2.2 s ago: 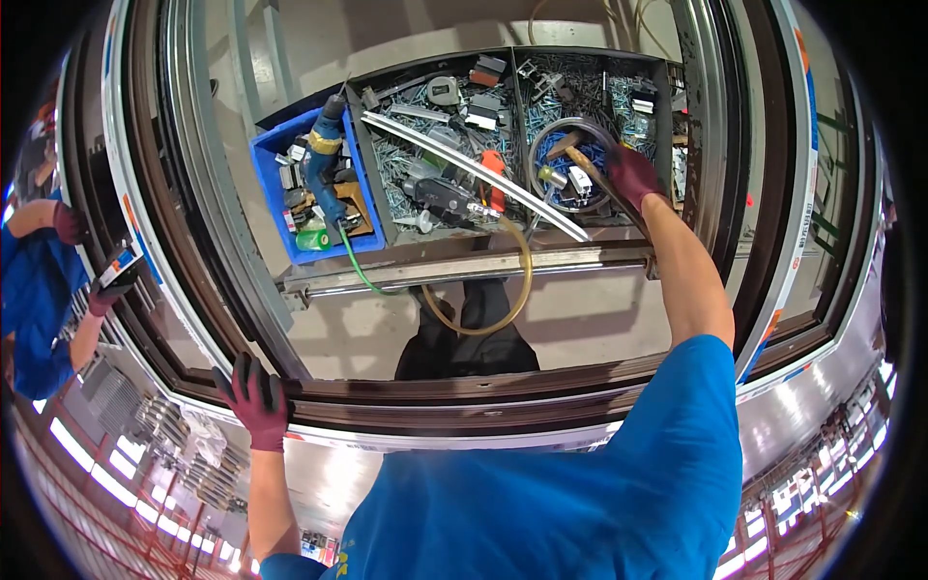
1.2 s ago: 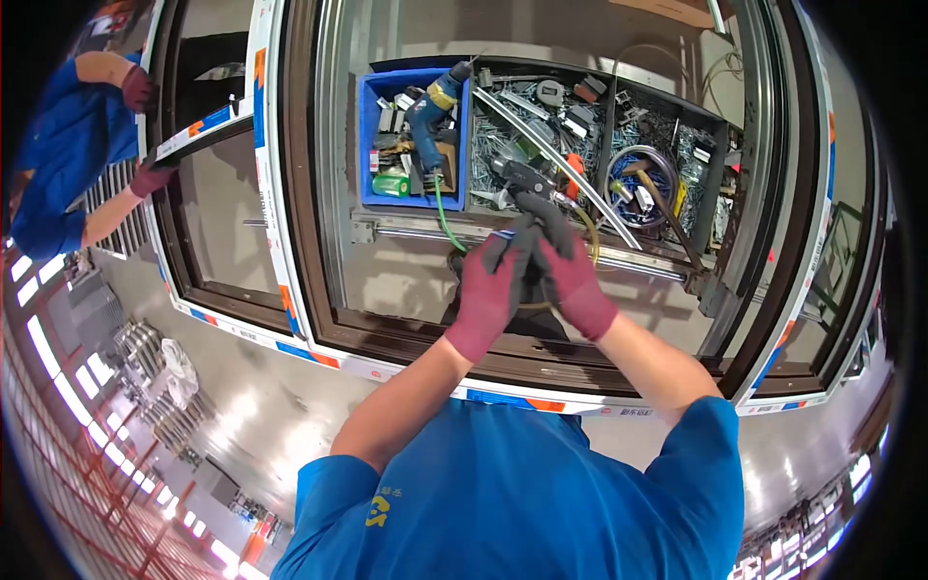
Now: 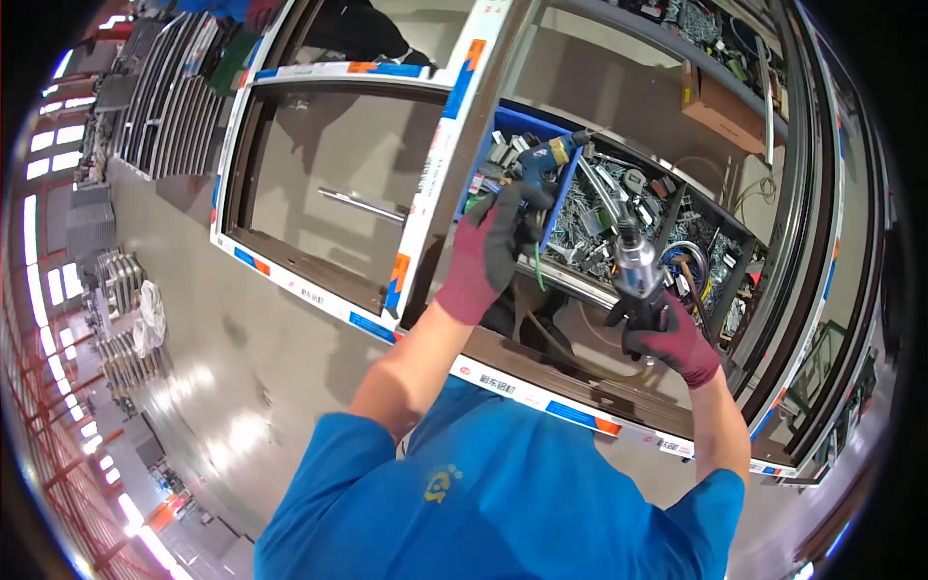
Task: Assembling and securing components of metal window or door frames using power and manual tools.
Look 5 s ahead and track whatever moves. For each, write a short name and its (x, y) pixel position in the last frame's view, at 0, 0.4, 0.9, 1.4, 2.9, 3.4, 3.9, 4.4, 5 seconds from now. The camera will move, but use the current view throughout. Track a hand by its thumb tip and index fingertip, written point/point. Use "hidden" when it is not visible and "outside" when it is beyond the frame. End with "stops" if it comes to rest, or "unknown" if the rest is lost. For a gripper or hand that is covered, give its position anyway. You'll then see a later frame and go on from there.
silver and black pneumatic screwdriver: (638, 275) (550, 244) (546, 234) (549, 237) (572, 139) (574, 140) (560, 133) (550, 127) (554, 128)
long blue screw: hidden (427, 154) (418, 155) (436, 158) (484, 101) (487, 99) (485, 98) stops
left hand: (506, 188)/(532, 196) (439, 154)/(476, 163) (427, 153)/(462, 157) (450, 156)/(476, 163) (445, 86)/(456, 98) (440, 91)/(451, 97) (444, 86)/(456, 93) (444, 87)/(456, 98) (435, 94)/(453, 107)
right hand: (631, 341)/(623, 292) (562, 294)/(559, 252) (560, 278)/(560, 245) (564, 281)/(570, 240) (612, 173)/(607, 134) (610, 173)/(605, 135) (599, 166)/(593, 126) (584, 159)/(583, 113) (584, 163)/(584, 112)

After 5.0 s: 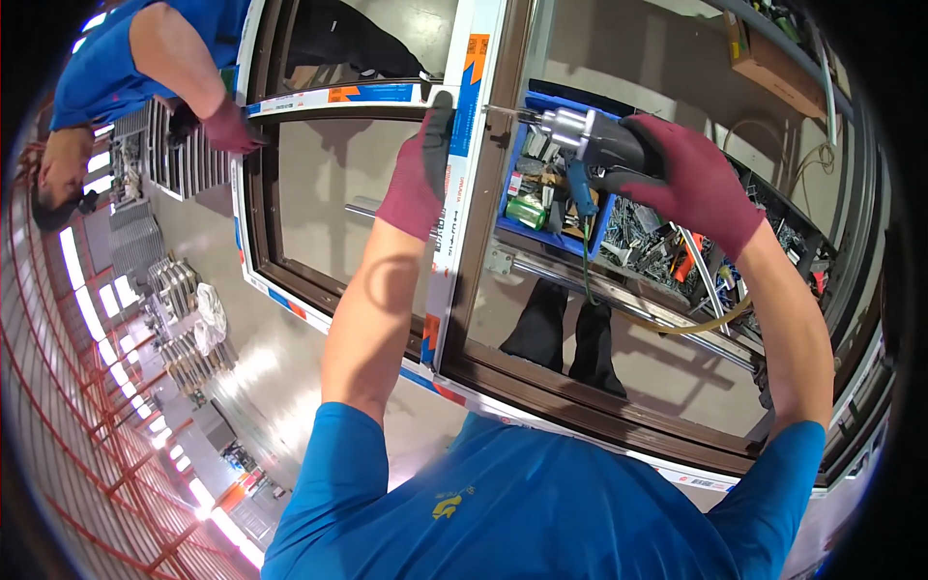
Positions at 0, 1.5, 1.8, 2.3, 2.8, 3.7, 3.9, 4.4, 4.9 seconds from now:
silver and black pneumatic screwdriver: (593, 138) (649, 170) (648, 151) (617, 149) (610, 140) (581, 118) (577, 119) (578, 117) (588, 122)
long blue screw: hidden (523, 93) (534, 94) (519, 113) (516, 110) hidden hidden hidden hidden
left hand: (436, 112)/(464, 120) (513, 157)/(509, 132) (456, 100)/(460, 123) (442, 88)/(455, 96) (444, 89)/(453, 100) (442, 92)/(454, 104) (447, 87)/(457, 106) stops
right hand: (634, 190)/(630, 118) (677, 236)/(687, 167) (682, 208)/(690, 142) (658, 198)/(660, 136) (648, 186)/(647, 124) (626, 157)/(622, 97) (622, 161)/(619, 100) (619, 165)/(616, 99) (628, 164)/(630, 107)

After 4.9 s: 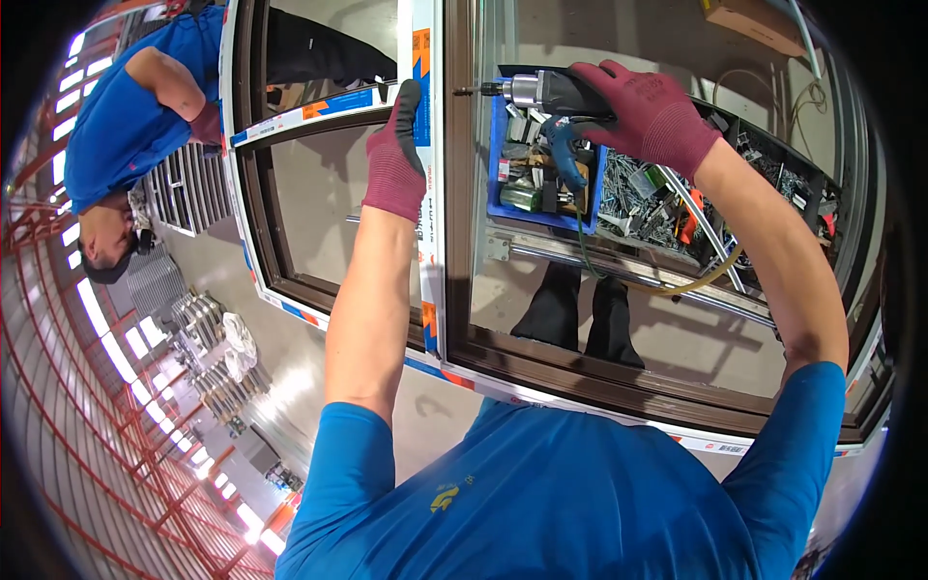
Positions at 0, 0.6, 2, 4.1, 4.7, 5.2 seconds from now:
silver and black pneumatic screwdriver: (547, 91) (652, 216) stops
left hand: (410, 85)/(423, 102) (389, 81)/(414, 102) (522, 315)/(528, 335) unknown
right hand: (595, 125)/(583, 68) (665, 250)/(676, 208) (639, 310)/(657, 265) (867, 411)/(868, 404) unknown

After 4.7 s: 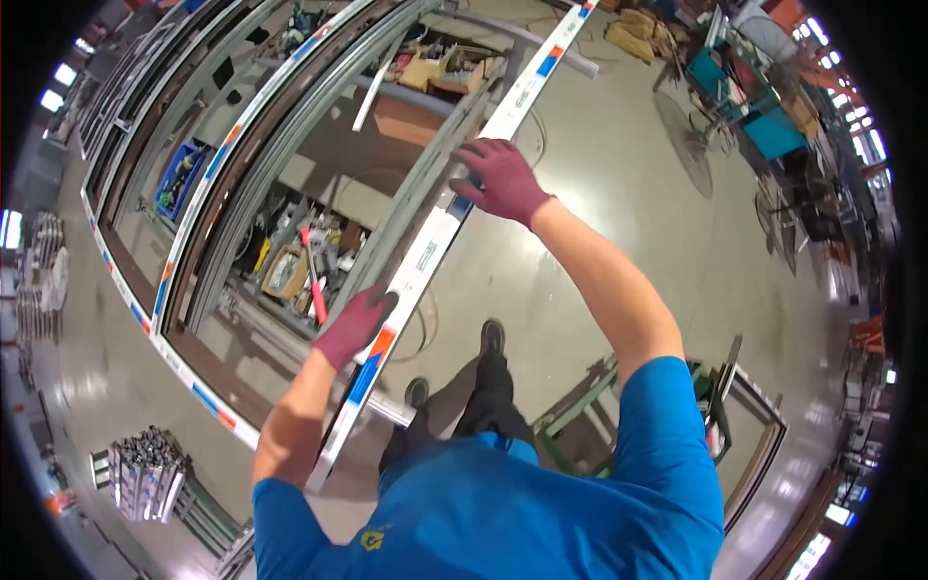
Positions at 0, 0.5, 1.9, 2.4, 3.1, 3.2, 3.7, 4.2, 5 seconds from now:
wooden-handled hammer: (228, 246) (228, 246) (228, 246) (228, 246) (228, 246) (228, 246) (228, 246) (228, 246) (240, 231)
small white-faced metal block: hidden hidden hidden hidden hidden hidden (229, 242) (229, 242) (205, 232)
large aluminium window frame: (290, 145) (314, 116) (206, 166) (243, 164) (245, 117) (246, 118) (252, 123) (254, 159) (254, 159)
left hand: (399, 297)/(389, 288) (444, 263)/(414, 242) (238, 539)/(227, 535) (163, 489)/(158, 484) (123, 277)/(118, 261) (137, 269)/(135, 252) (132, 281)/(133, 269) stops
right hand: (467, 186)/(466, 163) (496, 112)/(499, 105) (246, 417)/(243, 381) (200, 373)/(213, 350) (235, 339)/(255, 346) (252, 301)/(266, 306) (280, 104)/(306, 119) (334, 87)/(357, 91) (235, 245)/(254, 243)

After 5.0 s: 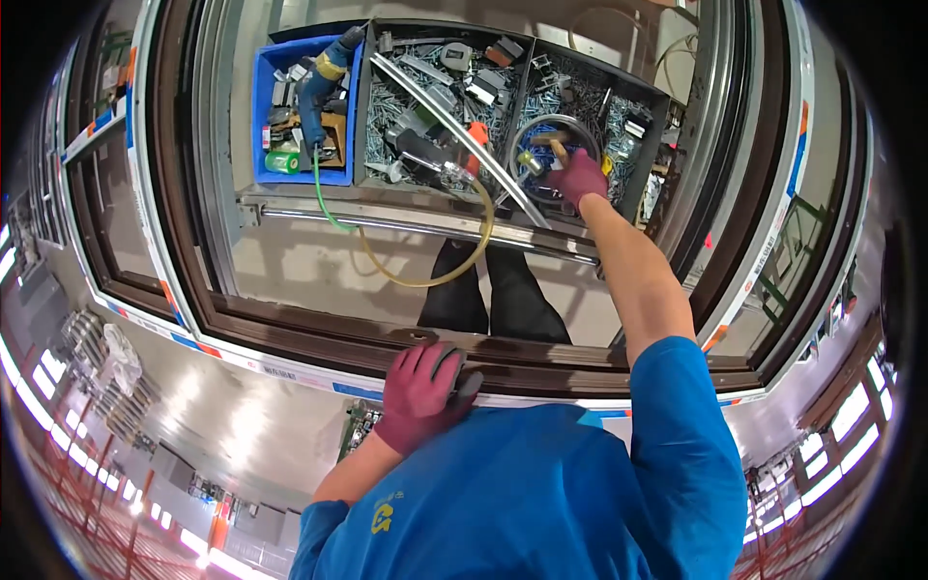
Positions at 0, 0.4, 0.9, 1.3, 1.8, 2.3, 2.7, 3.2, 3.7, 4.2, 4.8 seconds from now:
wooden-handled hammer: (561, 154) (580, 185) (690, 299) (817, 312) (803, 279) (799, 278) (782, 240) (786, 233) (789, 233) (784, 230) (789, 235)
small white-faced metal block: (557, 188) (565, 196) (620, 251) (688, 278) (765, 254) (787, 228) (764, 185) stops
left hand: (470, 385)/(461, 356) (532, 254)/(488, 199) (633, 275)/(629, 213) (698, 304)/(700, 220) (774, 270)/(769, 208) (769, 230)/(801, 182) (754, 215)/(794, 162) (753, 192)/(779, 178) (755, 194)/(776, 180) (760, 196)/(786, 179) (752, 197)/(770, 173)
right hand: (551, 176)/(574, 162) (565, 209)/(591, 185) (664, 330)/(688, 277) (777, 298)/(778, 285) (781, 292)/(782, 269) (796, 240)/(786, 233) (775, 196)/(765, 192) stops

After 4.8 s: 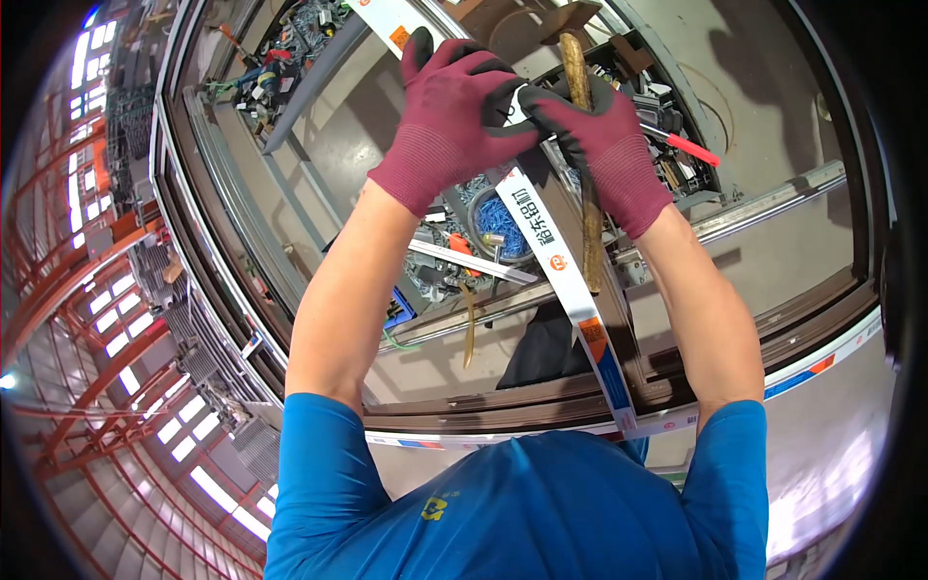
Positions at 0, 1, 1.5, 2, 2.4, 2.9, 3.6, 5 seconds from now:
blue and yellow electric drill: (356, 262) (356, 262) (356, 262) (356, 262) (356, 262) (356, 262) (356, 262) (796, 561)
wooden-handled hammer: (583, 119) (639, 134) (622, 129) (658, 165) (625, 215) (673, 286) (561, 240) hidden
small white-faced metal block: (516, 109) (521, 105) (524, 103) (524, 102) (520, 105) (518, 153) hidden hidden
left hand: (528, 141)/(515, 92) (521, 133)/(506, 96) (515, 130)/(498, 97) (522, 132)/(510, 92) (525, 129)/(509, 88) (537, 192)/(486, 146) (400, 261)/(381, 270) (770, 559)/(797, 516)
right hand: (536, 102)/(543, 102) (640, 145)/(620, 133) (626, 134)/(612, 139) (647, 155)/(627, 164) (627, 173)/(618, 183) (677, 271)/(648, 264) (565, 262)/(575, 242) unknown

